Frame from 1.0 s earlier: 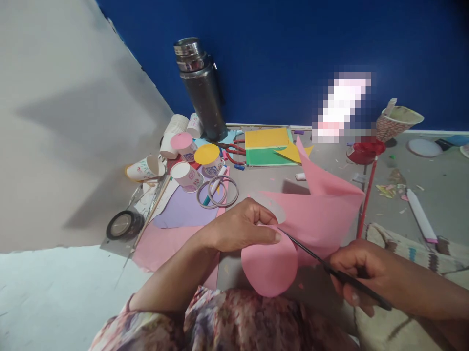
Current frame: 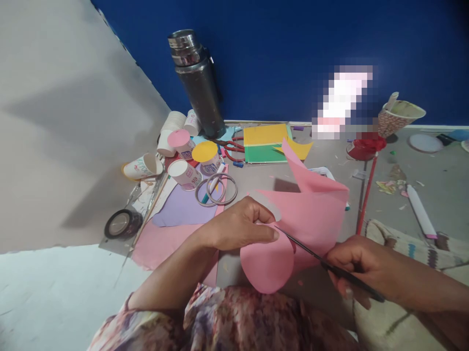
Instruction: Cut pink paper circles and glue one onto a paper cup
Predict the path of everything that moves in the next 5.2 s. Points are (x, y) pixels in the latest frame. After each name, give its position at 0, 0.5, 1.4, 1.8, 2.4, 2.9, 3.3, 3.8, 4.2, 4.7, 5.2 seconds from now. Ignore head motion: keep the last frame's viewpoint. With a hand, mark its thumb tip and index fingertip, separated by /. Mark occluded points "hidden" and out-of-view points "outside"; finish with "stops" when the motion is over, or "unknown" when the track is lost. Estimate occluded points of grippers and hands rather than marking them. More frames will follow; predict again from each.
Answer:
pink paper circle: (267, 259) (270, 257) (273, 231) (270, 233) (267, 238) (266, 242) (264, 239) (268, 235) (282, 238) (280, 244) (279, 246)
pink paper sheet with cutouts: (311, 207) (309, 207) (348, 194) (352, 196) (345, 198) (342, 201) (300, 193) (282, 198) stops
black-handled scissors: (327, 264) (326, 262) (330, 252) (329, 254) (325, 254) (323, 257) (331, 254) (366, 243) (339, 241) (331, 249) (329, 249)
left hand: (278, 238)/(251, 234) (280, 236)/(252, 230) (282, 212)/(259, 228) (283, 215)/(265, 229) (278, 222)/(260, 235) (280, 227)/(253, 234) (281, 223)/(258, 232) (288, 216)/(272, 220) (299, 221)/(278, 232) (296, 229)/(282, 238) (295, 229)/(280, 238)
right hand: (334, 285)/(350, 301) (323, 281)/(345, 299) (348, 279)/(337, 289) (334, 283)/(340, 290) (321, 278)/(335, 293) (319, 279)/(337, 294) (330, 277)/(340, 286) (409, 279)/(354, 276) (359, 260)/(345, 276) (350, 276)/(346, 283) (340, 274)/(345, 282)

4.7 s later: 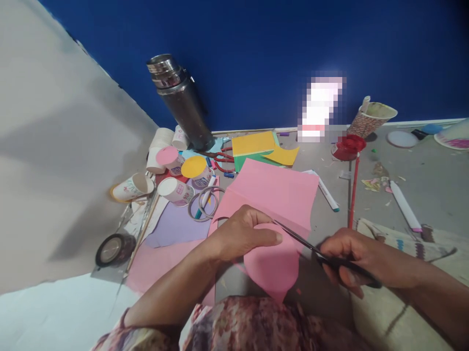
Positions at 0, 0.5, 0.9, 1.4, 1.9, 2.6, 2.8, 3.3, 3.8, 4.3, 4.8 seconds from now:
pink paper circle: (272, 257) (272, 259) (271, 260) (271, 261) (272, 245) (271, 245) (271, 245) (286, 235) (300, 235) (294, 231) (304, 256)
black-handled scissors: (322, 255) (321, 257) (319, 257) (319, 258) (321, 245) (318, 251) (318, 251) (323, 224) (328, 211) (322, 217) (323, 217)
left hand: (287, 240)/(275, 250) (286, 240)/(272, 250) (283, 242)/(276, 251) (283, 242)/(273, 251) (281, 225)/(270, 238) (281, 224)/(271, 239) (281, 225)/(272, 240) (291, 220)/(285, 221) (292, 220)/(284, 239) (289, 218)/(280, 218) (310, 247)/(302, 246)
right hand: (340, 284)/(341, 288) (331, 284)/(340, 288) (327, 286)/(337, 290) (319, 284)/(340, 291) (332, 264)/(329, 276) (328, 267)/(335, 282) (327, 268)/(340, 282) (327, 246)/(313, 246) (313, 234)/(325, 234) (307, 243)/(314, 234) (310, 242)/(312, 234)

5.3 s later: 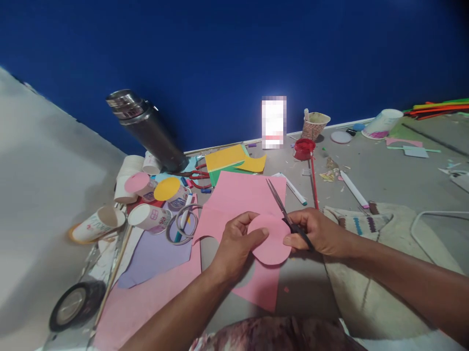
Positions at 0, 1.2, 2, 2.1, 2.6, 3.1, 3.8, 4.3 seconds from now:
pink paper circle: (270, 239) (229, 217) stops
black-handled scissors: (288, 219) (267, 219) (266, 227) stops
left hand: (275, 231)/(269, 225) (228, 207)/(222, 191) (229, 207)/(226, 194) (229, 207)/(226, 194) stops
right hand: (280, 251)/(291, 244) (265, 219)/(269, 245) (265, 232)/(272, 254) (265, 232)/(273, 254) (265, 236)/(273, 254) (266, 236)/(277, 255) (267, 236)/(274, 255) (264, 241)/(277, 255)

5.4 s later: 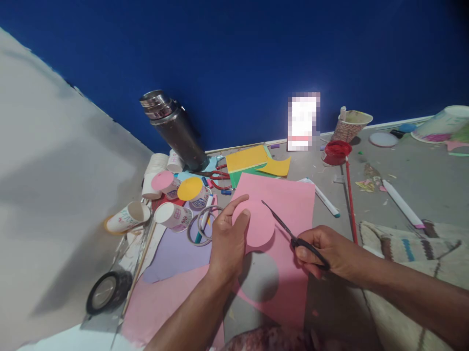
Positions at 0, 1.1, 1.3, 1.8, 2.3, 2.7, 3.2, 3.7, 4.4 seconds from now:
pink paper circle: (254, 223) (260, 233) (261, 235) (265, 242) (262, 255) (261, 256) (261, 250) (284, 260) (276, 238)
black-handled scissors: (295, 239) (297, 241) (298, 234) (302, 241) (302, 250) (302, 251) (300, 241) (310, 225) (304, 233)
left hand: (250, 210)/(247, 197) (258, 218)/(257, 203) unknown
right hand: (291, 254)/(306, 268) (300, 256)/(307, 273) (297, 249)/(311, 265) (311, 259)/(314, 276) (314, 268)/(319, 281) (312, 271)/(321, 283) (306, 258)/(313, 275) (298, 257)/(298, 244) (305, 259)/(308, 264)

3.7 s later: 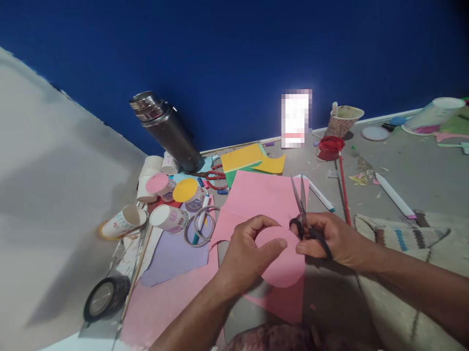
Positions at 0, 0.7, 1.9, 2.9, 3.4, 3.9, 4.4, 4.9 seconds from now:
pink paper circle: (281, 256) (272, 236) (262, 244) (267, 235) (290, 249) (288, 247) (267, 224) (273, 222)
black-handled scissors: (305, 221) (300, 229) (301, 244) (297, 232) (262, 215) (254, 215) (288, 198) (287, 197)
left hand: (284, 239)/(281, 235) (270, 224)/(262, 227) (260, 232)/(247, 238) (263, 222)/(256, 222) (283, 235)/(283, 236) (280, 232)/(285, 234) (265, 212)/(263, 215) (280, 225)/(275, 213)
right hand: (294, 253)/(295, 240) (300, 255)/(305, 260) (308, 269)/(315, 278) (297, 255)/(310, 263) (294, 262)/(300, 258) (294, 255)/(297, 252) (297, 211)/(291, 207) (302, 225)/(287, 213)

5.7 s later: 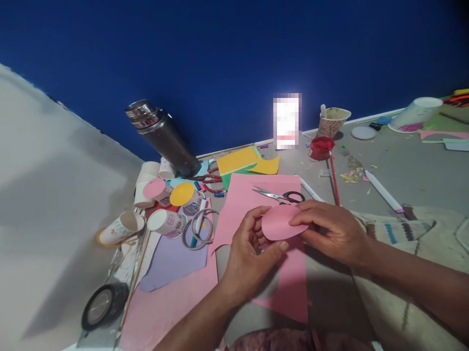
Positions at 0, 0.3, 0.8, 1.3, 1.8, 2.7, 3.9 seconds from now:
pink paper circle: (284, 222) (283, 224) (284, 227) (285, 232) (284, 230) (287, 235) (285, 231)
left hand: (291, 243)/(272, 212) (284, 231)/(278, 225) (283, 229)/(279, 229) (280, 227)/(276, 238) (281, 228)/(275, 239) (288, 234)/(282, 242) (281, 231)/(275, 242)
right hand: (298, 224)/(293, 227) (290, 229)/(296, 228) (289, 229)/(286, 216) (288, 234)/(283, 223) (285, 240)/(298, 240) (285, 247)/(305, 249) (285, 238)/(299, 250)

